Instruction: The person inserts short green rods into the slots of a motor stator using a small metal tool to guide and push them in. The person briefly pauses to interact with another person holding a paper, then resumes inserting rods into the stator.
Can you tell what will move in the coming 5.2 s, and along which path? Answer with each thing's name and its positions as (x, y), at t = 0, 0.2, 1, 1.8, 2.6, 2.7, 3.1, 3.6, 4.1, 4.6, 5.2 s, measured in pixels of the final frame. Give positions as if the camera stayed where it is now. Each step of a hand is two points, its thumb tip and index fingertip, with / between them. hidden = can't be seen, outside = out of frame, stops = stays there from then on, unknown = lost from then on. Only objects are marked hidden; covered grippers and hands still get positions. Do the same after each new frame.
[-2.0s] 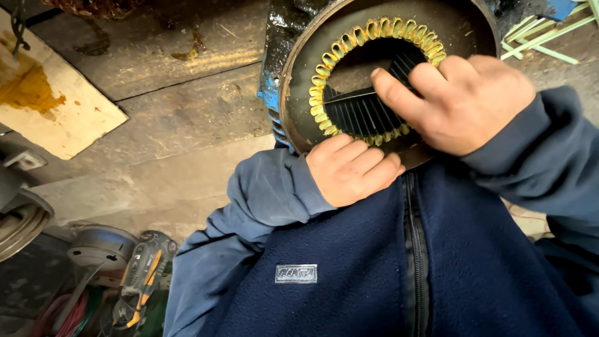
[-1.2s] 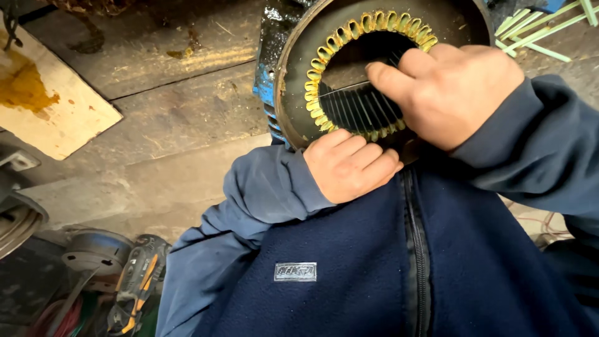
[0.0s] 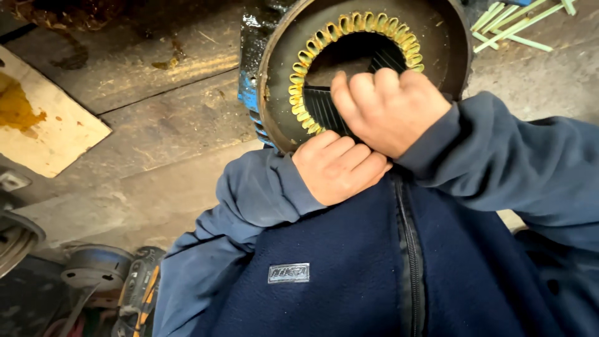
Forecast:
motor stator in blue housing: (358, 77) (357, 73) (357, 73) (350, 74) (348, 77) stops
small metal blade tool: (320, 89) (317, 80) hidden hidden (321, 85) (327, 98) (360, 83) (372, 115) (555, 87) (550, 114) (446, 105)
short green rod: hidden hidden hidden hidden hidden hidden hidden hidden (442, 151) (518, 17) hidden
left hand: (387, 164)/(375, 164) (388, 167)/(382, 161) (386, 166)/(382, 160) (386, 167)/(386, 157) (382, 165)/(379, 158) (379, 166)/(376, 162) (362, 164)/(366, 155) (295, 113)/(300, 101) (368, 195)/(378, 206) outside (404, 200)/(426, 179)
right hand: (358, 100)/(347, 70) (348, 89)/(345, 64) (327, 67)/(330, 68) (328, 81)/(333, 72) (356, 102)/(354, 79) (366, 112)/(359, 82) (414, 103)/(408, 83) (405, 111)/(407, 104) (535, 105)/(527, 95) (538, 132)/(534, 125) (459, 150)/(452, 135)

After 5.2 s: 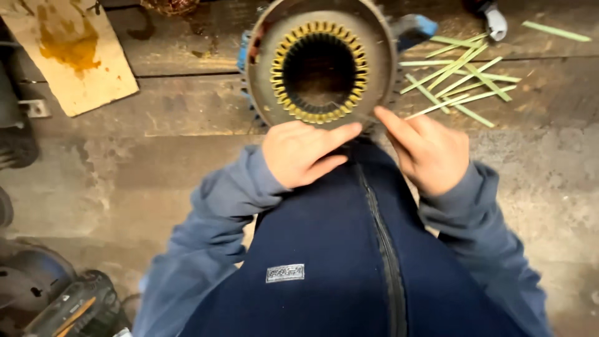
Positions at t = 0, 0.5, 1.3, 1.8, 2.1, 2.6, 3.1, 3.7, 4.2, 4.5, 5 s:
motor stator in blue housing: (320, 71) (320, 71) (328, 71) (328, 68) (329, 65) (324, 59) (323, 62) (329, 65) (329, 70) stops
small metal blade tool: (397, 123) (295, 70) (304, 69) (305, 68) (304, 66) (303, 66) hidden hidden hidden (308, 64) (310, 65)
left hand: (341, 163)/(357, 135) (322, 117)/(313, 62) (325, 111)/(317, 59) (326, 108)/(318, 58) (326, 107)/(317, 55) (320, 105)/(312, 58) (309, 123)/(320, 100) (318, 115)/(326, 97) (322, 119)/(329, 103) (319, 120)/(324, 107) (324, 115)/(327, 59)
right hand: (392, 134)/(382, 108) (337, 84)/(325, 66) (353, 89)/(325, 56) (354, 89)/(326, 57) (347, 83)/(325, 51) (335, 80)/(319, 58) (323, 77)/(323, 60) (324, 86)/(327, 82) (328, 95)/(331, 73) (339, 94)/(337, 64) (335, 101)/(334, 72)

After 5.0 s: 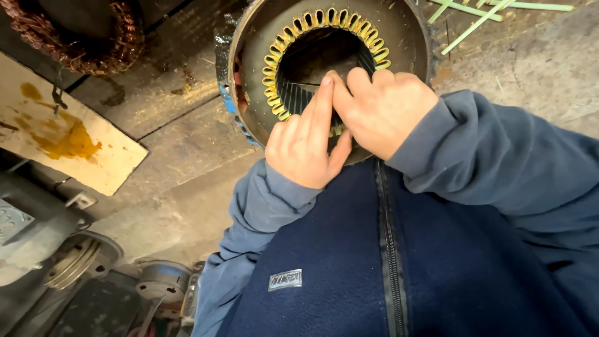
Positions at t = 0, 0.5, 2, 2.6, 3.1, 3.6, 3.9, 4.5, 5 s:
motor stator in blue housing: (327, 71) (325, 73) (329, 67) (176, 197) (210, 160) (250, 117) (278, 87) (339, 58) (341, 60)
small metal blade tool: (304, 85) (303, 95) (302, 91) hidden hidden (182, 256) (250, 122) (317, 85) (314, 82)
left hand: (344, 132)/(324, 78) (333, 140)/(338, 120) (335, 137)/(340, 114) (236, 225)/(229, 215) unknown
right hand: (351, 110)/(335, 76) (346, 114)/(331, 76) (350, 108)/(325, 81) (205, 209)/(205, 207) (194, 245)/(193, 238) (200, 243)/(193, 241) (293, 145)/(270, 126) (367, 102)/(350, 81) (360, 101)/(343, 76)

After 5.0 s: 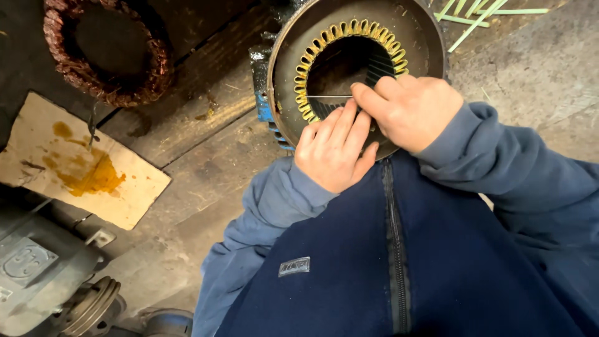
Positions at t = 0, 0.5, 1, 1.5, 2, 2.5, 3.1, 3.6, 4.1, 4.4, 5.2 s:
small metal blade tool: (332, 96) (331, 96) (329, 95) (327, 94) (420, 93) (488, 82) (560, 70) (348, 99) (328, 83) (328, 84) (333, 78)
short green rod: hidden hidden hidden (301, 116) (284, 124) outside outside stops
left hand: (373, 143)/(366, 106) (370, 150)/(369, 140) (370, 145)/(371, 135) (362, 157)/(364, 147) (302, 118)/(304, 103) (584, 125)/outside (555, 107)/(593, 58) (405, 129)/(402, 95) (376, 123)/(349, 73) (376, 122)/(347, 72) (370, 122)/(354, 82)
right hand: (377, 109)/(359, 87) (348, 99)/(349, 87) (329, 86)/(334, 87) (383, 105)/(352, 83) (456, 100)/(452, 85) (546, 91)/(549, 75) (576, 85)/(573, 68) (408, 92)/(380, 76) (388, 86)/(356, 70) (387, 84)/(355, 69) (388, 74)/(357, 59)

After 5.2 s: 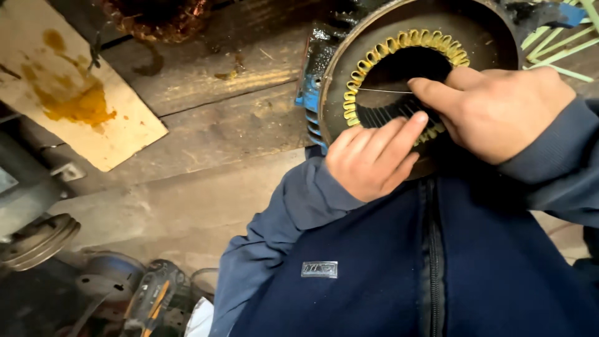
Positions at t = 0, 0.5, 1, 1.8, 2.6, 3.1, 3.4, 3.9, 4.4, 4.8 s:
small metal blade tool: (386, 91) (393, 83) (390, 83) (378, 93) (381, 103) (382, 109) (388, 107) (380, 95) stops
left hand: (410, 150)/(416, 108) (410, 153)/(418, 127) (408, 148)/(417, 128) (404, 152)/(415, 137) (406, 162)/(415, 145) (408, 168)/(416, 154) (416, 149)/(427, 108) (410, 148)/(410, 94) (414, 146)/(407, 93) (414, 155)/(425, 122)
right hand: (445, 107)/(418, 81) (465, 92)/(431, 65) (465, 87)/(424, 56) (439, 114)/(407, 83) (384, 90)/(387, 83) (424, 136)/(413, 106) (431, 144)/(421, 116) (425, 138)/(413, 105) (431, 135)/(413, 96) (427, 127)/(412, 88)

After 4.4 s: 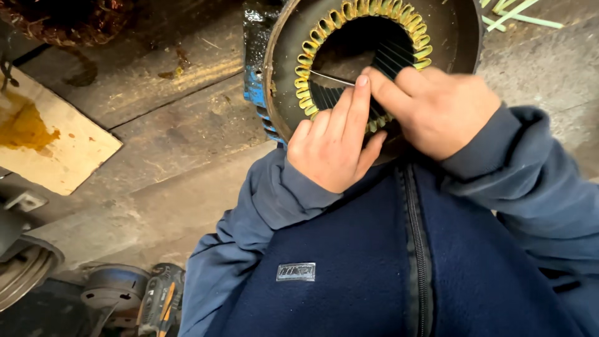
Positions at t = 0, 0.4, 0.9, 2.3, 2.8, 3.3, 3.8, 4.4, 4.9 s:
motor stator in blue housing: (365, 64) (366, 64) (366, 68) (366, 68) (368, 75) (365, 79) (369, 76) (379, 70) (379, 70)
small metal blade tool: (333, 79) (338, 78) (325, 78) (337, 74) (325, 68) hidden hidden (439, 69) outside
short green rod: hidden hidden hidden hidden hidden hidden (316, 72) (385, 38) (525, 32)
left hand: (378, 131)/(361, 76) (379, 142)/(383, 107) (375, 165)/(371, 161) (375, 155)/(373, 157) (377, 161)/(379, 161) (375, 161)/(376, 164) (375, 163)/(372, 164) (331, 71)/(339, 33) (474, 101)/(480, 93)
right hand: (394, 117)/(369, 78) (389, 109)/(367, 69) (363, 97)/(351, 62) (373, 103)/(370, 58) (355, 84)/(356, 54) (337, 73)/(344, 66) (350, 76)/(350, 64) (480, 109)/(479, 85) (585, 82)/outside

